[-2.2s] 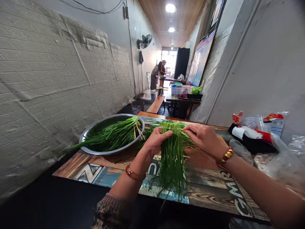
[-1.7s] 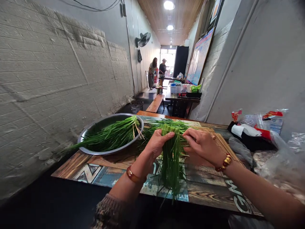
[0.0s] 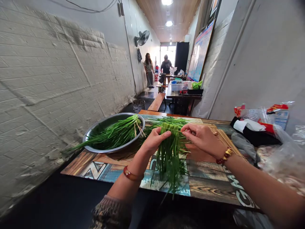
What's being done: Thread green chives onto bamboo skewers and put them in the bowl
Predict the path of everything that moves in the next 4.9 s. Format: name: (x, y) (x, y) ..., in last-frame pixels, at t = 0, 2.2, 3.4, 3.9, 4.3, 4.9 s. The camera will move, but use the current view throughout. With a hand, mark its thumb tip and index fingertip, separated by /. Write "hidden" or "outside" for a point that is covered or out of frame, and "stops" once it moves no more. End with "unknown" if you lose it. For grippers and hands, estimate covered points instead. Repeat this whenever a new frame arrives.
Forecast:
bamboo skewer full of green chives: (170, 151) (180, 115) (122, 109) (120, 125) (122, 130) (124, 129)
left hand: (172, 133)/(175, 131) (177, 132)/(172, 112) (120, 130)/(110, 109) (114, 125)/(117, 115) (124, 126)/(126, 114) (130, 128)/(129, 117)
right hand: (185, 132)/(183, 135) (208, 110)/(202, 111) (147, 125)/(140, 119) (132, 128)/(128, 123) (155, 133)/(154, 132) (188, 152)/(184, 151)

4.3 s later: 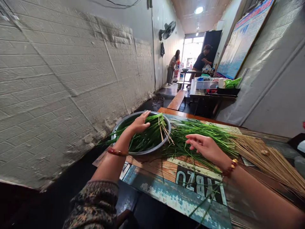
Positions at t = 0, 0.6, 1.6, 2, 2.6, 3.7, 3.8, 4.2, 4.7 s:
left hand: (150, 125)/(151, 113) (155, 128)/(154, 116) (204, 172)/(204, 170) (205, 153)/(209, 147) (209, 163)/(212, 157) (227, 153)/(225, 155) (225, 152)/(224, 154) (227, 155)/(222, 159) (220, 155)/(216, 160)
right hand: (188, 142)/(185, 139) (234, 177)/(225, 171) (220, 169)/(219, 170) (230, 159)/(226, 159) (249, 153)/(242, 149) (256, 170)/(252, 172) (258, 170)/(253, 171) (226, 157)/(222, 157) (219, 160)/(220, 162)

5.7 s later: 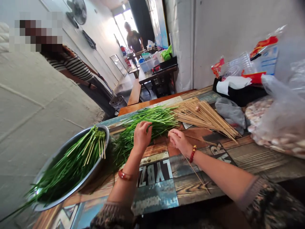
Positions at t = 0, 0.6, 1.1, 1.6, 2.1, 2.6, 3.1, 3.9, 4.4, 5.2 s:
green chive stalk: hidden (154, 129) (153, 141) (158, 144) (156, 143) (159, 141) (158, 145) (156, 142) (154, 143) (149, 141)
left hand: (152, 127)/(153, 125) (157, 127)/(158, 128) (158, 138)/(158, 140) (162, 142)/(164, 143) (160, 142)/(162, 143) (160, 142)/(162, 144) (162, 142)/(162, 147) (160, 141)/(162, 140) (161, 140)/(161, 143) (155, 140)/(154, 138)

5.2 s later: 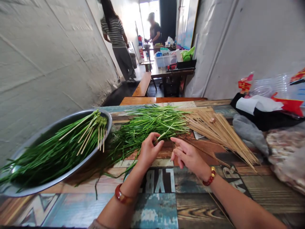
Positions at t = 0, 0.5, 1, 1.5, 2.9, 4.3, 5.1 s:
thin bamboo skewer: (210, 193) (205, 190) (206, 191) (204, 188) (204, 189) (201, 187) (199, 186)
green chive stalk: (155, 141) (153, 146) (158, 148) (160, 148) (158, 150) (163, 152) (160, 152)
left hand: (162, 141)/(161, 139) (165, 144)/(162, 149) (169, 143)/(170, 145) (171, 145)/(171, 146) (169, 146)/(170, 148) (173, 148)/(174, 152) (172, 149)/(173, 153)
right hand: (173, 149)/(169, 141) (175, 147)/(170, 144) (174, 151)/(171, 149) (175, 149)/(170, 147) (175, 149)/(172, 141) (175, 147)/(176, 140) (174, 149)/(172, 147)

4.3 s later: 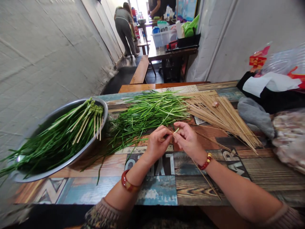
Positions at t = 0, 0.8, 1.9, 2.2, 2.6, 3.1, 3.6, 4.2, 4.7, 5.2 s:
green chive stalk: hidden hidden (164, 120) (160, 130) (159, 133) stops
left hand: (172, 135)/(173, 138) (171, 135)/(172, 139) (165, 121)/(165, 122) (170, 129)/(168, 130) (169, 131)/(170, 132) (169, 131)/(171, 132) (170, 131)/(171, 133) (171, 131)/(172, 134) (171, 132)/(172, 136) (170, 132)/(170, 135)
right hand: (173, 133)/(174, 126) (172, 135)/(171, 134) (173, 135)/(171, 133) (173, 134)/(169, 131) (172, 135)/(169, 132) (173, 135)/(169, 133) (172, 135)/(169, 134) (172, 135)/(169, 134) (173, 135)/(171, 136) (172, 137)/(173, 125)

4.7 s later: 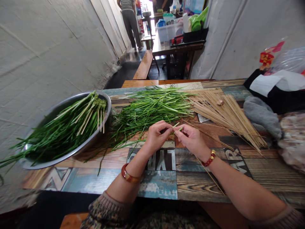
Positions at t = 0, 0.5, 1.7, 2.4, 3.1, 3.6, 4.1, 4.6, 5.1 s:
thin bamboo skewer: (204, 167) (204, 166) (200, 166) (198, 167) (201, 167) (199, 165) (202, 167) (201, 165) (203, 167)
green chive stalk: hidden hidden hidden hidden (162, 106) (164, 115) (164, 126) (164, 127) (165, 128)
left hand: (174, 128)/(175, 132) (173, 128)/(172, 131) (172, 129)/(172, 133) (174, 130)/(172, 137) (166, 110)/(169, 107) (168, 118)/(168, 121) (173, 124)/(173, 127) (172, 126)/(172, 129) (172, 126)/(173, 130)
right hand: (175, 131)/(174, 132) (174, 133)/(176, 121) (175, 132)/(174, 126) (173, 132)/(173, 130) (174, 130)/(172, 130) (175, 132)/(172, 131) (177, 129)/(172, 127) stops

